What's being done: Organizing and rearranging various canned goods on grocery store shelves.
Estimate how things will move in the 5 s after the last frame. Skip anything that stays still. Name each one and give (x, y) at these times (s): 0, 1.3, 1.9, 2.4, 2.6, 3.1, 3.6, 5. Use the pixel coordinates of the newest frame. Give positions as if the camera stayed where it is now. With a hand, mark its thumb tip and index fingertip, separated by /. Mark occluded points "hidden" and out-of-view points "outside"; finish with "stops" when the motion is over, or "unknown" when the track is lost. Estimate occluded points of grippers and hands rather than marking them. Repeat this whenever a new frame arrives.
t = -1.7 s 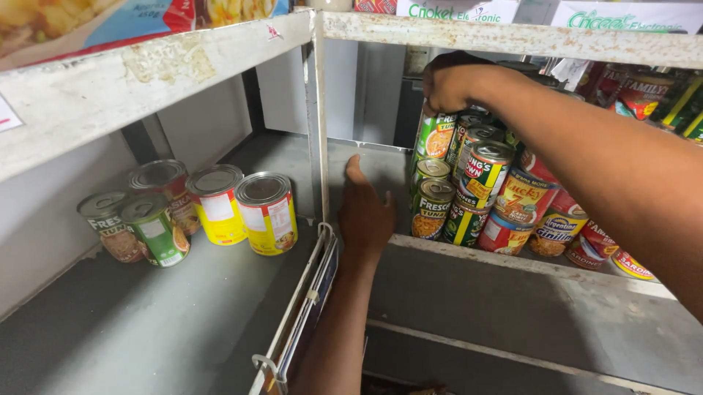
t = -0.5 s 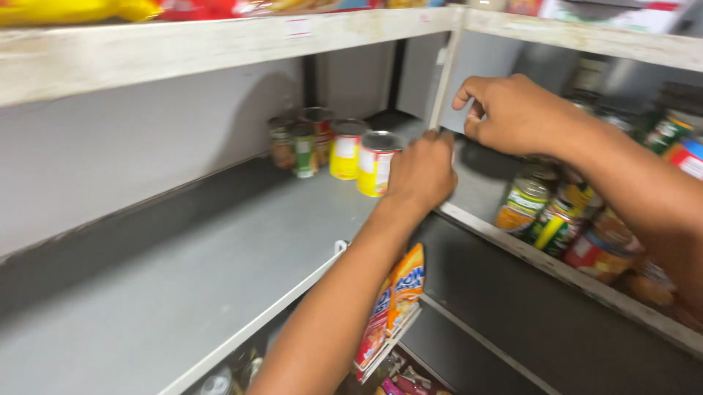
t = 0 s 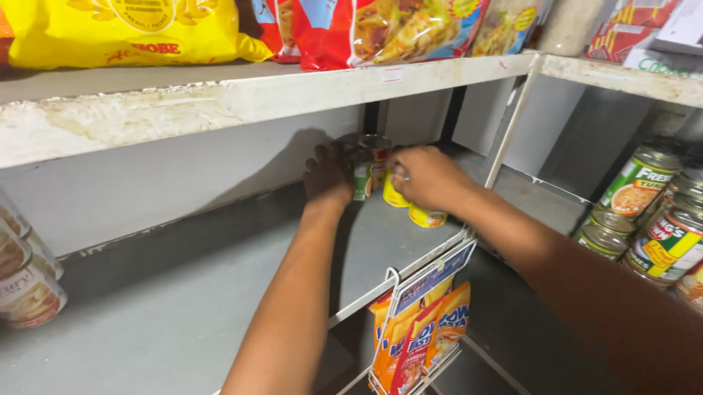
green Fresca tuna can: hidden (418, 138) (569, 199) (563, 209) (563, 206) (560, 205) (560, 205) (633, 197)
green Fresca tuna can: (361, 180) (452, 168) (614, 186) (637, 194) (634, 196) (629, 200) (629, 201) hidden
left hand: (345, 161)/(337, 149) (439, 136)/(405, 101) (589, 208)/(562, 168) (578, 218)/(559, 182) (576, 217)/(557, 184) (575, 219)/(557, 185) (574, 220)/(554, 186) (559, 219)/(550, 200)
right hand: (394, 179)/(390, 167) (457, 150)/(465, 118) (612, 170)/(623, 142) (626, 165)/(669, 148) (617, 167)/(665, 160) (608, 164)/(668, 170) (606, 168)/(672, 176) (633, 178)/(656, 159)

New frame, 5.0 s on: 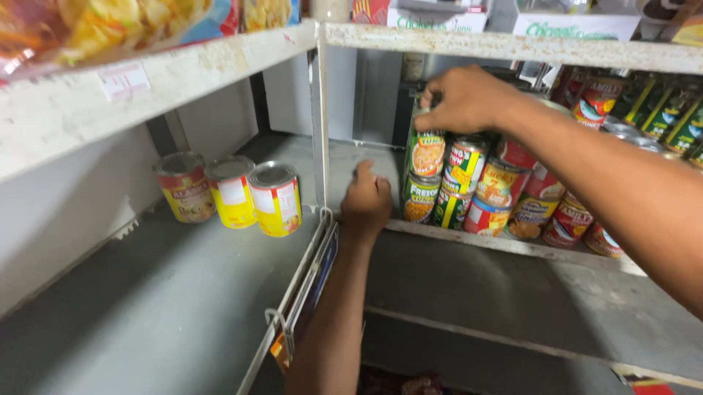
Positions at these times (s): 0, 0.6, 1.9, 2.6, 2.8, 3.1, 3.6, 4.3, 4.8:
yellow and red Alaska milk can: (275, 199) (275, 199) (275, 199) (261, 225) (261, 219) (273, 228) (383, 221) (380, 202) (384, 161)
yellow and red Alaska milk can: (234, 192) (234, 192) (234, 192) (229, 202) (230, 196) (233, 208) (320, 226) (356, 213) (355, 195)
left hand: (382, 177)/(369, 163) (376, 187)/(372, 176) (335, 187)/(322, 178) (231, 201)/(205, 175) (238, 202)/(216, 185) (250, 192)/(215, 175) (350, 211)/(302, 170) (372, 211)/(343, 176) (370, 194)/(340, 164)
right hand: (419, 126)/(426, 105) (417, 131)/(428, 116) (351, 131)/(352, 125) (259, 221)/(271, 193) (258, 219)/(274, 193) (277, 217)/(296, 192) (358, 200)/(373, 157) (394, 174)/(384, 162) (375, 142)/(376, 138)

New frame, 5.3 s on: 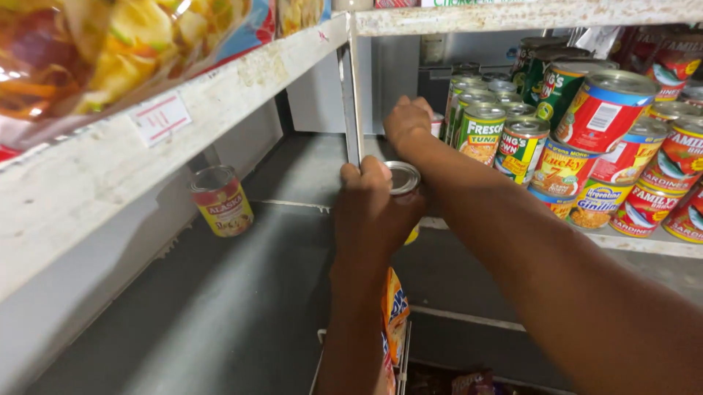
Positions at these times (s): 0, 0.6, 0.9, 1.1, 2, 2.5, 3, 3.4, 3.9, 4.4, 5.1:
yellow and red Alaska milk can: (402, 201) (401, 196) (401, 197) (403, 197) (431, 153) (429, 137) (423, 144) (435, 144) stops
yellow and red Alaska milk can: (222, 202) (222, 202) (222, 202) (222, 202) (222, 202) (222, 202) (222, 202) (222, 202) (227, 183) (283, 205) (443, 185)
left hand: (418, 190)/(382, 176) (420, 196)/(383, 172) (416, 193)/(382, 171) (415, 196)/(385, 169) (434, 170)/(404, 128) (433, 157)/(403, 114) (431, 168)/(393, 119) (355, 165)/(354, 154) (222, 185)/(192, 167) (285, 184)/(257, 167) (439, 180)/(429, 153)
right hand: (400, 129)/(404, 125) (398, 128)/(406, 122) (401, 136)/(406, 130) (407, 129)/(409, 128) (443, 119)/(430, 106) (449, 108)/(437, 97) (448, 99)/(420, 83) (446, 109)/(420, 92) (464, 128)/(435, 110) (457, 122)/(437, 103) (502, 120)/(486, 97)

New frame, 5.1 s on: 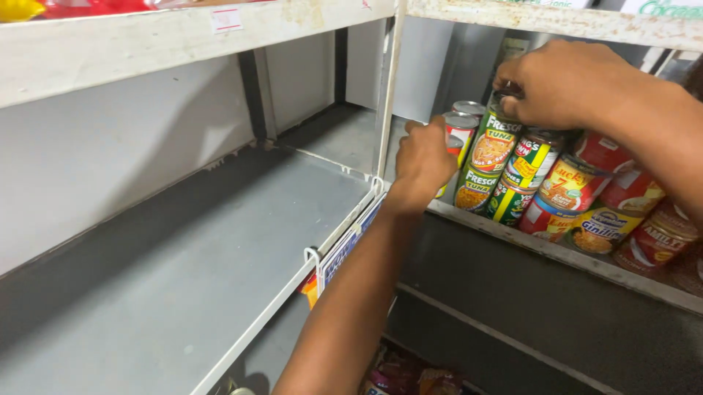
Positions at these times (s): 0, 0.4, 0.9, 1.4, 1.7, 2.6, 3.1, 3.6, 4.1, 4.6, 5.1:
yellow and red Alaska milk can: (448, 162) (447, 157) (453, 154) (452, 147) (453, 149) (453, 136) (453, 136) hidden hidden hidden hidden
left hand: (446, 158)/(444, 131) (445, 180)/(437, 135) (450, 184)/(425, 125) (445, 167)/(420, 126) (449, 165)/(422, 129) (452, 148)/(447, 132) (412, 181)/(404, 165) (382, 353)/(388, 311) outside outside outside
right hand: (511, 109)/(504, 86) (503, 102)/(496, 76) (486, 107)/(480, 86) (470, 108)/(465, 89) (465, 113)/(459, 92) (357, 156)/(354, 143) (275, 246)/(273, 229) (276, 228)/(266, 218) (212, 277)/(206, 258) outside outside

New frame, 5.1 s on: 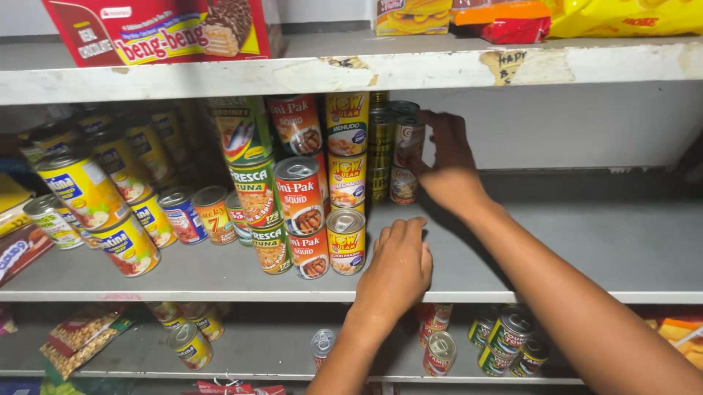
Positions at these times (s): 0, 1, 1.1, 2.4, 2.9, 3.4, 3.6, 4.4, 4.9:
white Century tuna can: (409, 142) (589, 142) (641, 152) (701, 166) outside outside stops
white Century tuna can: (403, 184) (403, 184) (403, 184) (403, 184) (410, 174) (410, 173) (430, 178) (527, 192) outside
left hand: (425, 248)/(420, 220) (507, 226)/(503, 193) (517, 225)/(515, 192) (507, 229)/(508, 204) (475, 198)/(470, 173) (419, 183)/(413, 160) (443, 177)/(432, 161) (470, 215)/(469, 187) (476, 215)/(472, 190)
right hand: (412, 154)/(423, 111) (577, 155)/(618, 118) (626, 167)/(672, 131) (685, 181)/outside (692, 178)/outside (580, 155)/(589, 127) (481, 195)/(484, 160) (527, 203)/(552, 164) outside

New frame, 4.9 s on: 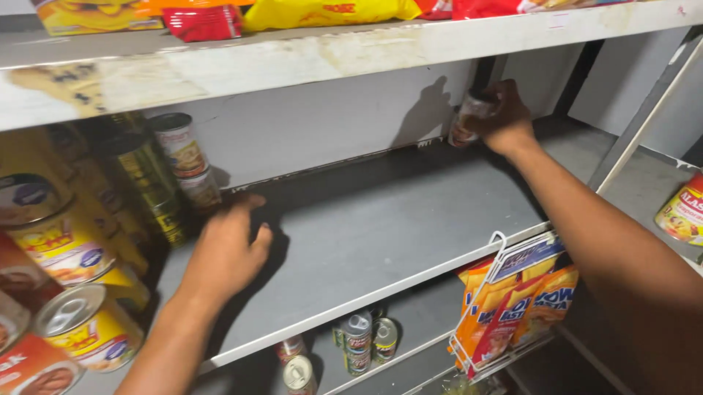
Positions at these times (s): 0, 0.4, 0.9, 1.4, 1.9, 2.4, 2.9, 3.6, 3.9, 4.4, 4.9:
white Century tuna can: (473, 115) (475, 86) (469, 85) (471, 85) (469, 78) (469, 82) stops
white Century tuna can: (180, 145) (180, 145) (180, 145) (180, 145) (180, 145) (180, 145) (179, 143) (307, 109) (429, 119) (478, 132) (480, 131)
left hand: (265, 227)/(256, 200) (262, 226)/(251, 201) (261, 222)/(249, 197) (267, 221)/(255, 198) (254, 221)/(240, 197) (232, 225)/(218, 225) (233, 231)/(199, 201) (237, 231)/(215, 202) (241, 232)/(217, 201) (245, 236)/(222, 207) (246, 234)/(222, 207)
right hand: (462, 123)/(489, 90) (467, 93)/(489, 64) (466, 87)/(482, 61) (465, 92)/(486, 57) (461, 79)/(480, 47) (221, 140)/(210, 99) (170, 163)/(174, 119) (295, 120)/(299, 99) (423, 136)/(440, 110) (472, 146)/(487, 133) (472, 143)/(498, 111)

